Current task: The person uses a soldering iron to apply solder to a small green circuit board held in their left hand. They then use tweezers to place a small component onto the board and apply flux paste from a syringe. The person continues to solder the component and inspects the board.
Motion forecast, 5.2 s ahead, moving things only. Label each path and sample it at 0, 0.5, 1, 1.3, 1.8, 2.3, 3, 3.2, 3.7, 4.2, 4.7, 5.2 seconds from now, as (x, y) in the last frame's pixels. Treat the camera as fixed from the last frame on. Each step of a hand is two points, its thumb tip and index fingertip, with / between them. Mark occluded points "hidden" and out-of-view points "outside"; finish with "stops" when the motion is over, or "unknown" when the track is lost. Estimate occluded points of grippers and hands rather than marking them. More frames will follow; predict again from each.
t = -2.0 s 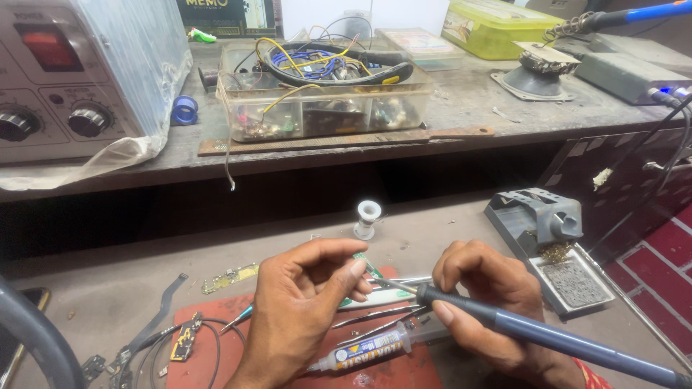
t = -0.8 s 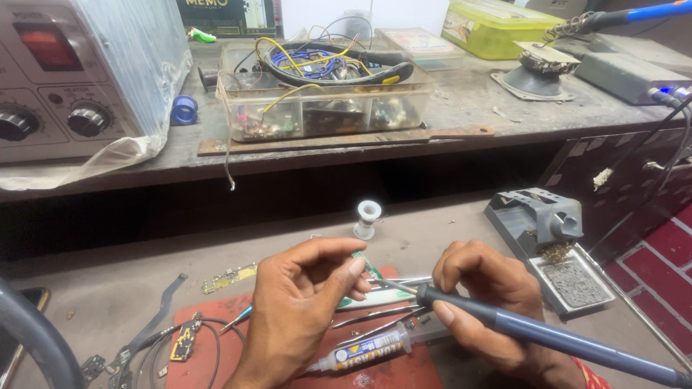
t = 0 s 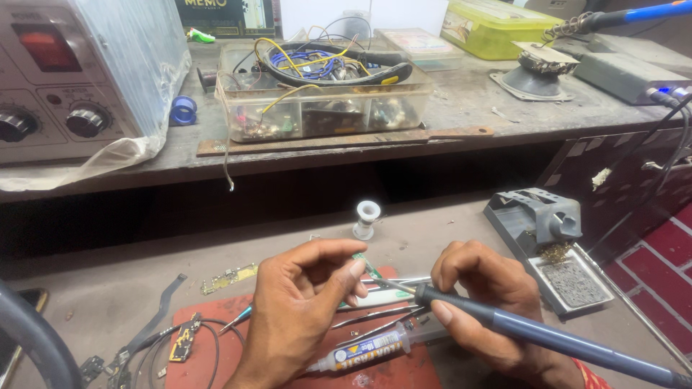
left hand: (362, 269)/(367, 250) (362, 270)/(367, 250) (360, 269)/(365, 249) (360, 268)/(366, 250) (360, 268)/(365, 250) (361, 270)/(366, 250) (356, 265)/(362, 249) (356, 265)/(359, 251) (355, 266)/(360, 246) (353, 262)/(362, 264) stops
right hand: (445, 312)/(445, 292) (446, 311)/(445, 292) (448, 312)/(444, 294) (446, 312)/(445, 293) (446, 313)/(445, 293) (449, 307)/(448, 287) (451, 307)/(451, 287) (454, 301)/(456, 283) (454, 295)/(457, 282) (461, 290)/(467, 273) stops

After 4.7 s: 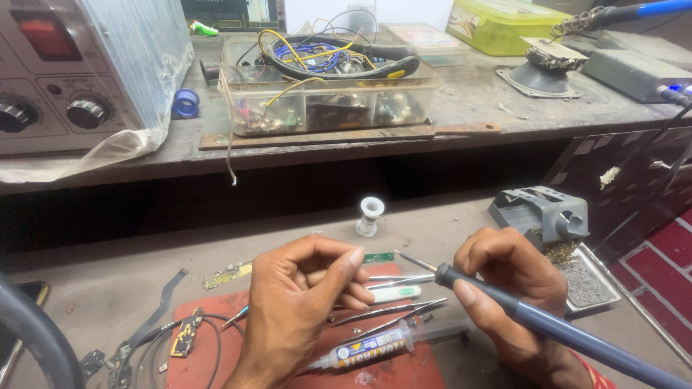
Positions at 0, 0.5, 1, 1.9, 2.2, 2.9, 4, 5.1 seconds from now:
left hand: (357, 257)/(365, 259) (357, 257)/(364, 261) (355, 258)/(362, 260) (363, 264)/(367, 252) (361, 264)/(366, 252) (361, 264)/(366, 254) (362, 265)/(367, 256) (371, 270)/(369, 255)
right hand: (468, 287)/(470, 270) (468, 288)/(471, 271) (466, 287)/(468, 272) (457, 291)/(462, 276) (456, 293)/(461, 275) (457, 290)/(463, 273) (459, 291)/(463, 277) (460, 273)/(474, 260)

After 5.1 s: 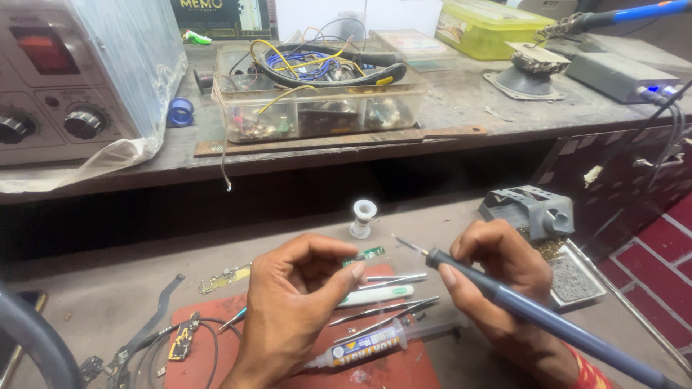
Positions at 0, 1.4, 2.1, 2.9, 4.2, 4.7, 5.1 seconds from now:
blue-grey soldering iron: (527, 310) (554, 304) (540, 293) (531, 300) (531, 303) (542, 314) (542, 314)
small green circuit board: (368, 254) (377, 262) (383, 263) (385, 266) (386, 265) (389, 269) (391, 268)
left hand: (362, 271)/(360, 256) (368, 277)/(368, 263) (371, 280)/(371, 259) (371, 285)/(372, 268) (375, 283)/(377, 268) (377, 280)/(379, 260) (375, 279)/(379, 257)
right hand: (449, 271)/(461, 258) (552, 288)/(522, 277) (542, 273)/(508, 261) (532, 282)/(485, 259) (534, 292)/(493, 275) (469, 286)/(456, 268) (400, 305)/(400, 247)

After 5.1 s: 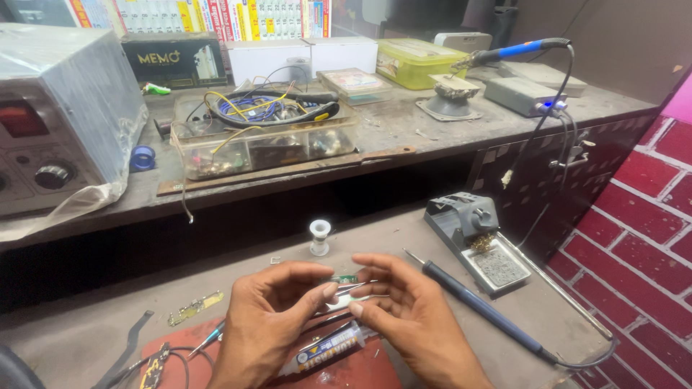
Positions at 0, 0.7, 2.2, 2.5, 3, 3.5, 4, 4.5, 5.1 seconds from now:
small green circuit board: (344, 280) (351, 286) (348, 290) (348, 291) (350, 295) (348, 288) (347, 293) (338, 288) (325, 293)
left hand: (330, 291)/(334, 271) (335, 297)/(345, 280) (340, 302)/(349, 285) (343, 303)/(349, 286) (342, 305)/(346, 287) (340, 298)/(342, 284) (336, 301)/(343, 287) (326, 294)/(334, 281) (312, 307)/(318, 293)
right hand: (353, 312)/(352, 260) (359, 302)/(354, 279) (362, 297)/(351, 281) (362, 301)/(352, 285) (358, 308)/(349, 285) (353, 305)/(352, 271) (354, 301)/(350, 277) (345, 297)/(340, 273) (338, 300)/(330, 278)

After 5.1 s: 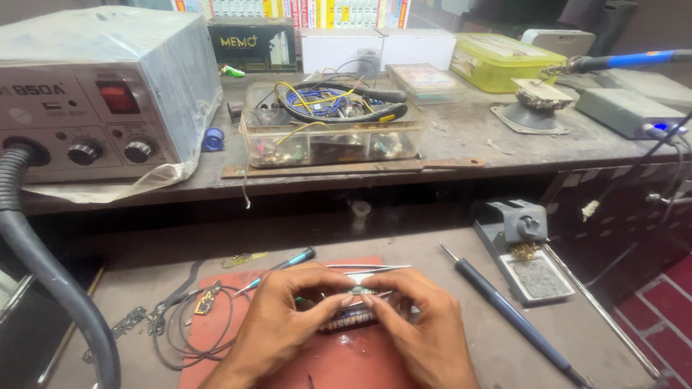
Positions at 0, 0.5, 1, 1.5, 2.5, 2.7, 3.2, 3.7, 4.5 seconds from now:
small green circuit board: (359, 291) (355, 288) (351, 284) (350, 293) (338, 315) (337, 315) (338, 312) (336, 309) (334, 324)
left hand: (345, 302)/(352, 289) (338, 298)/(349, 282) (335, 295)/(345, 279) (333, 300)/(342, 283) (319, 329)/(323, 306) (317, 329)/(318, 308) (318, 325)/(320, 308) (310, 329)/(321, 309) (310, 338)/(322, 321)
right hand: (371, 300)/(366, 277) (365, 298)/(362, 279) (362, 295)/(359, 277) (358, 303)/(355, 284) (344, 323)/(341, 307) (344, 323)/(341, 304) (344, 321)/(343, 304) (345, 318)/(344, 301) (345, 332)/(344, 316)

